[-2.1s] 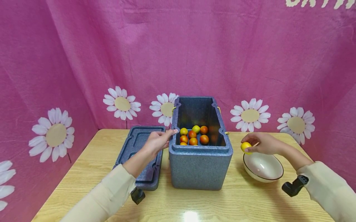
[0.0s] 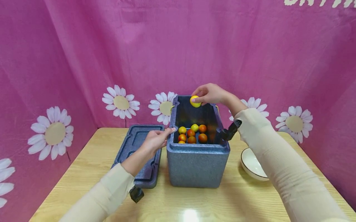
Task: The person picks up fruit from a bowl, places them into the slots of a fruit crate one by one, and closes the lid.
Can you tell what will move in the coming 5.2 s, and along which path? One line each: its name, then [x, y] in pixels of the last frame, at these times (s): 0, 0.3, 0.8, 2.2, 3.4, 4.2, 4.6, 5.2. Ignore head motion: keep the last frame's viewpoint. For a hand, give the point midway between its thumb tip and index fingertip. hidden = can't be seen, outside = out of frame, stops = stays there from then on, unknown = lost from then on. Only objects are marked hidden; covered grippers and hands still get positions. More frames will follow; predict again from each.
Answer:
small yellow round fruit: [195, 101] [190, 108] [197, 136] hidden hidden hidden hidden hidden
blue-gray foam crate lid: [139, 154] [139, 154] [139, 154] [139, 154] [138, 155] [132, 132] [132, 120] [162, 105]
left hand: [173, 131] [173, 131] [173, 131] [126, 128] [123, 153] [113, 139] [112, 127] [140, 110]
right hand: [194, 101] [189, 107] [195, 112] [155, 125] [156, 159] [152, 143] [156, 134] [191, 117]

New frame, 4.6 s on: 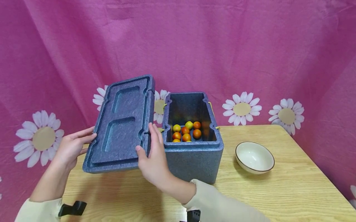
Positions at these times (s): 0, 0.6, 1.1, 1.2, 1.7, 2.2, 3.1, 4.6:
blue-gray foam crate lid: [123, 121] [153, 104] [177, 98] [176, 98] [189, 98] [194, 61] [195, 102] [189, 114]
left hand: [103, 129] [130, 110] [149, 103] [150, 103] [163, 101] [163, 85] [161, 98] [164, 111]
right hand: [147, 133] [182, 115] [207, 105] [208, 104] [220, 105] [226, 86] unknown

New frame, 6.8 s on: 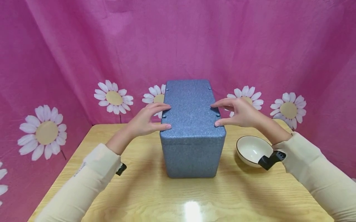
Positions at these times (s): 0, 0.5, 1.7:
left hand: [173, 117] [173, 110] [175, 95]
right hand: [214, 116] [213, 110] [208, 94]

